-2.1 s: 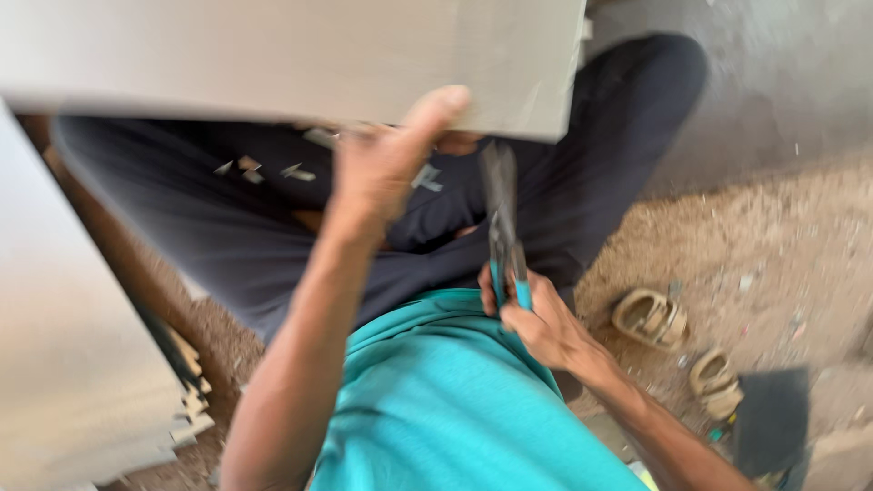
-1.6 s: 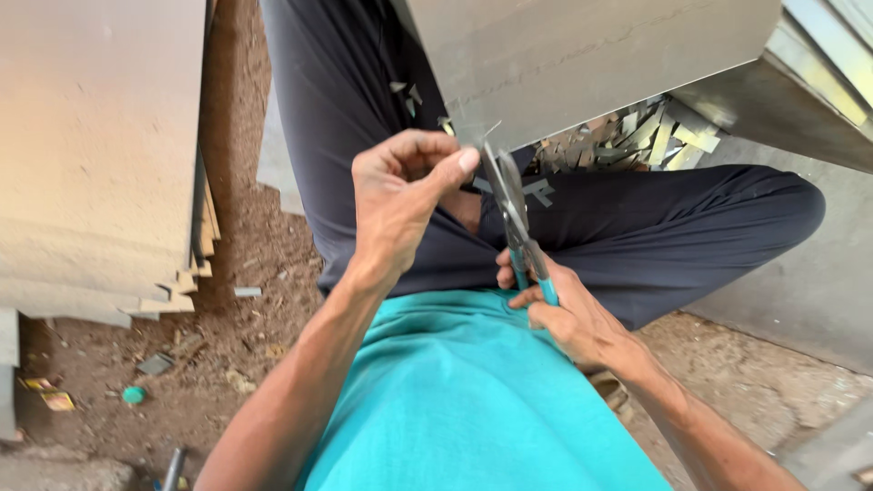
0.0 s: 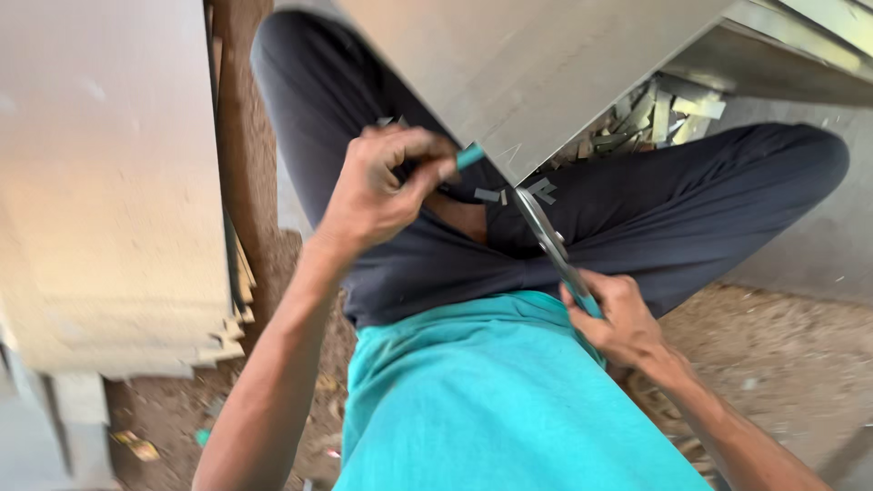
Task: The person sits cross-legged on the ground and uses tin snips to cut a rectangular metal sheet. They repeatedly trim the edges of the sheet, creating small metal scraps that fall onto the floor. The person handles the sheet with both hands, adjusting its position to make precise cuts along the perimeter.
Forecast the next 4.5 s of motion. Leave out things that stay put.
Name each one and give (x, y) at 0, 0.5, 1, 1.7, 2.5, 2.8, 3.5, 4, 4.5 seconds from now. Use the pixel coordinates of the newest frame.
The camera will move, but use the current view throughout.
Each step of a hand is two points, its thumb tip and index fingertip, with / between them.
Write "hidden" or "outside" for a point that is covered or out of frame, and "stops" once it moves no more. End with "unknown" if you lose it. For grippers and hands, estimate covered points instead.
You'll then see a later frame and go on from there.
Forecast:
tin snips with teal handles: (552, 248) (632, 232) (621, 221) (610, 234) (597, 257) (630, 248) (634, 230) (606, 207) (589, 227)
rectangular metal sheet: (532, 65) (435, 37) (420, 34) (437, 43) (488, 56) (518, 62) (530, 54) (524, 47) (502, 21)
left hand: (451, 167)/(449, 156) (649, 139)/(637, 135) (665, 146)/(652, 142) (646, 159)/(624, 150) (567, 180)/(543, 162) (566, 188)/(539, 162) (517, 177)/(516, 140) (544, 166)/(499, 127) (498, 174)/(475, 134)
right hand: (574, 308)/(571, 305) (591, 292)/(577, 252) (587, 278)/(573, 260) (592, 304)/(573, 264) (618, 334)/(595, 299) (647, 319)/(622, 283) (667, 305)/(633, 266) (657, 282)/(614, 247) (642, 300)/(634, 285)

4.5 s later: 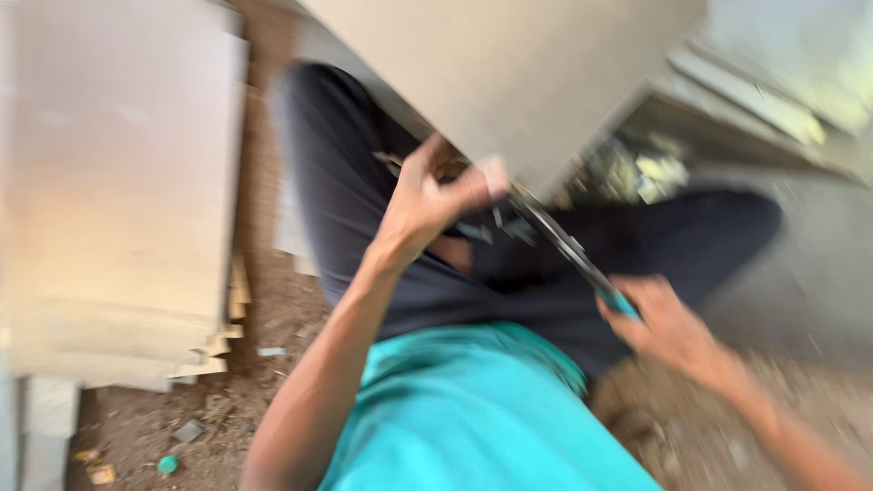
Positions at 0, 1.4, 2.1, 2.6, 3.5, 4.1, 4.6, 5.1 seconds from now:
tin snips with teal handles: (573, 254) (542, 241) (483, 204) (472, 165) (552, 260) (546, 242) (574, 255) (586, 243)
rectangular metal sheet: (511, 68) (118, 204) stops
rectangular metal sheet: (805, 48) outside outside outside (567, 91) (572, 104) (462, 33) (477, 84)
left hand: (494, 181)/(478, 150) outside (362, 127)/(366, 113) (350, 140)/(328, 134) (530, 153)/(529, 154) (500, 170)/(507, 150) (501, 86)/(481, 124) (594, 154)/(597, 156)
right hand: (617, 326)/(610, 310) (545, 307)/(534, 302) (515, 262)/(489, 237) (517, 199)/(513, 194) (566, 330)/(552, 310) (556, 310)/(541, 297) (560, 318)/(545, 290) (560, 304)/(551, 283)

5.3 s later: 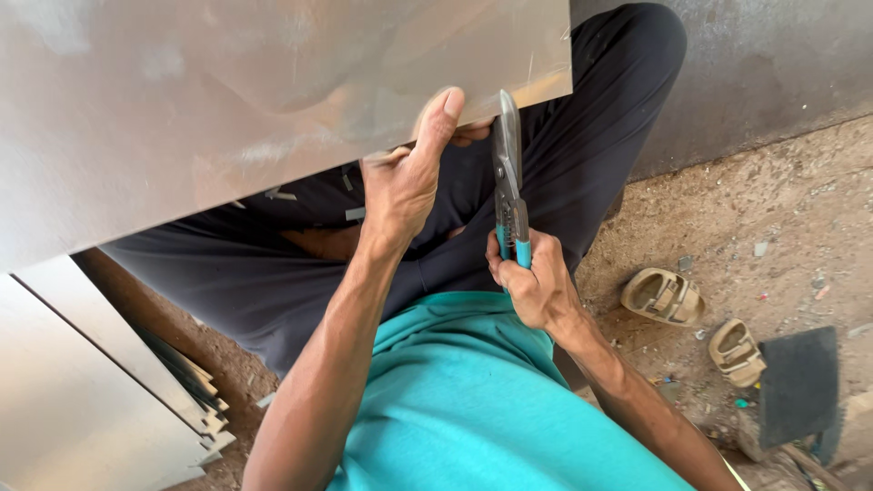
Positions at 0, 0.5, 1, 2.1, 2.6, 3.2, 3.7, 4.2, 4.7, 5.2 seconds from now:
tin snips with teal handles: (509, 184) (466, 222) (389, 235) (414, 228) (496, 205) (480, 186) (478, 223) (462, 203) (477, 242) (472, 186)
rectangular metal sheet: (266, 95) (302, 73) (264, 80) (274, 82) (173, 68) (206, 93) (215, 77) (219, 111) (265, 110) (291, 95)
left hand: (456, 101)/(469, 91) (280, 191)/(264, 177) (264, 225)/(280, 219) (251, 221)/(219, 212) (411, 116)/(397, 103) (452, 112)/(442, 102) (408, 110)/(395, 95) (436, 151)/(426, 143) (356, 186)/(353, 175) (350, 196)/(339, 164)
right hand: (508, 266)/(498, 264) (508, 295)/(473, 258) (433, 320)/(395, 266) (456, 281)/(452, 275) (487, 290)/(461, 250) (470, 275)/(450, 234) (485, 310)/(459, 273) (468, 291)/(448, 258) (521, 313)/(490, 278) (535, 241)/(504, 221)

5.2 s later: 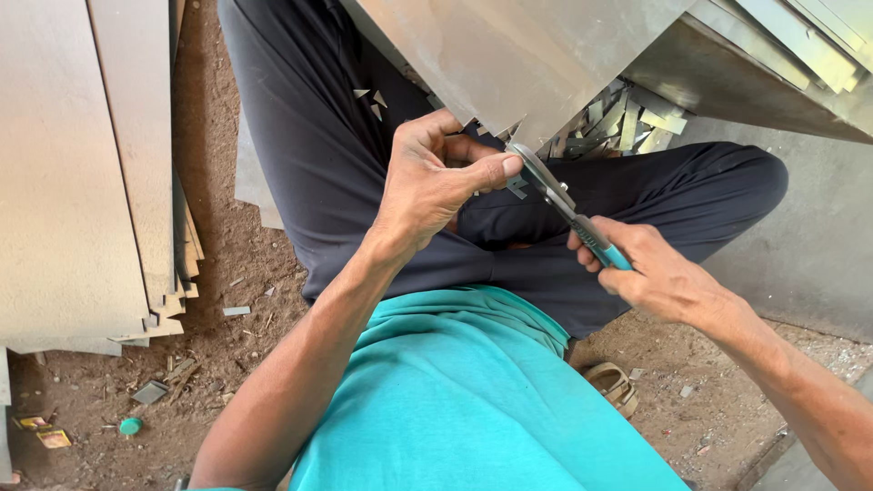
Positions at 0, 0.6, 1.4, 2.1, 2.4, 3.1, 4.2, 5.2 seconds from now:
tin snips with teal handles: (567, 209) (592, 228) (444, 153) (501, 214) (516, 205) (519, 201) (529, 200) (512, 225)
rectangular metal sheet: (518, 55) outside outside outside (504, 24) (530, 13) (607, 37) (370, 5)
left hand: (513, 157)/(505, 130) (616, 73)/(595, 34) (361, 59)/(362, 34) (442, 91)/(460, 133) (509, 118)/(517, 119) (499, 112)/(497, 107) (548, 124)/(550, 124) (353, 62)/(341, 70)
right hand: (603, 275)/(578, 250) (607, 286)/(602, 282) (452, 232)/(441, 210) (487, 290)/(471, 252) (484, 287)/(476, 232) (504, 259)/(503, 258) (488, 272)/(479, 251) (524, 302)/(503, 262)

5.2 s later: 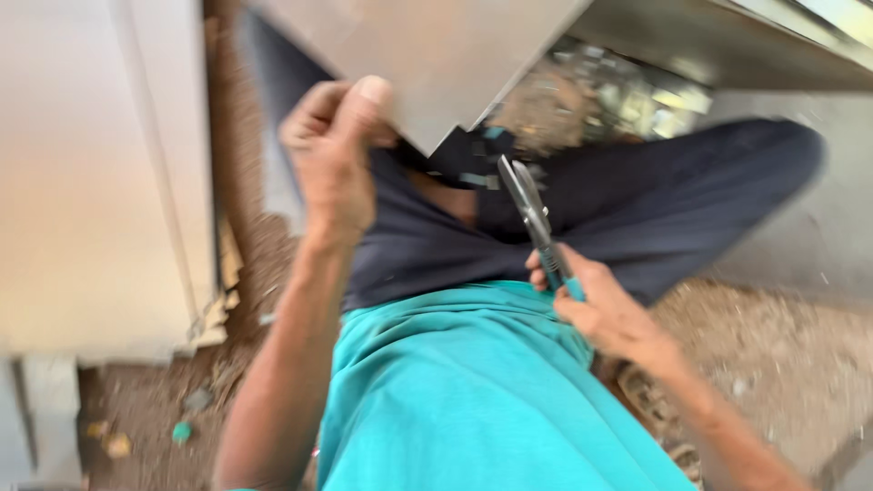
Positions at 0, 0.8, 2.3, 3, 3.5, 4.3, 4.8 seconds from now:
tin snips with teal handles: (537, 229) (523, 196) (524, 225) (438, 201) (512, 206) (509, 191) (518, 193)
rectangular metal sheet: (423, 57) (464, 45) (582, 40) (68, 213) stops
rectangular metal sheet: hidden hidden outside outside outside (498, 18) (466, 48)
left hand: (380, 96)/(369, 104) (453, 163)/(448, 120) outside/(477, 8) outside outside (397, 116)/(389, 74) (357, 59)/(367, 133)
right hand: (558, 303)/(532, 266) (554, 256)/(549, 250) (543, 285)/(539, 284) (478, 252)/(475, 251) (523, 268)/(519, 270) (530, 261)/(513, 240) (541, 256)/(541, 251)

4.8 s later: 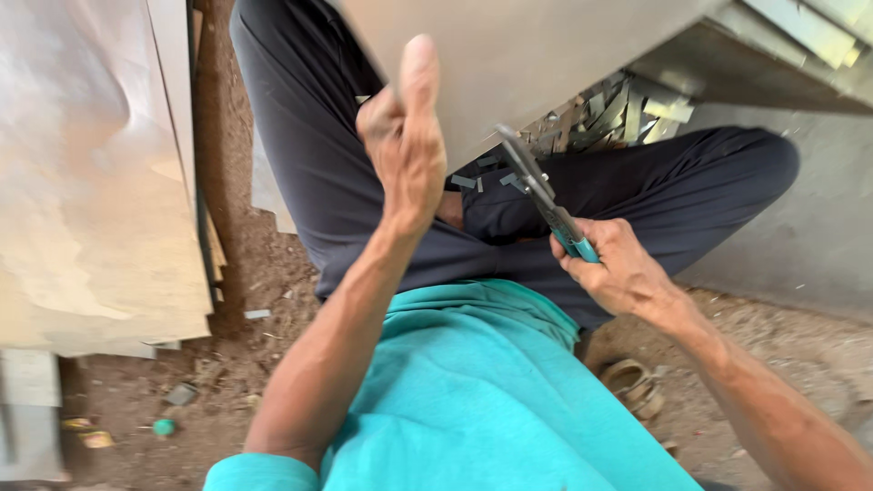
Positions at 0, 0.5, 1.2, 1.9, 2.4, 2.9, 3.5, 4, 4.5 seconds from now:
tin snips with teal handles: (548, 202) (567, 233) (564, 221) (569, 210) (488, 195) (469, 172) (541, 196) (553, 180) (583, 249)
rectangular metal sheet: (511, 57) (447, 83) (428, 83) (492, 10) (551, 17) (538, 15) (563, 37) (552, 53) (526, 43)
left hand: (414, 66)/(414, 138) (573, 149)/(575, 149) (565, 153)/(559, 144) (499, 101)/(488, 97) (373, 83)/(363, 51) (379, 107)/(362, 61) (507, 112)/(492, 71) (522, 127)/(510, 90) (539, 129)/(533, 74)
right hand: (569, 265)/(567, 259) (546, 306)/(529, 255) (538, 275)/(528, 269) (583, 268)/(582, 259) (510, 268)/(481, 232) (494, 249)/(470, 222) (540, 277)/(517, 231) (559, 261)/(543, 243) (570, 314)/(550, 304)

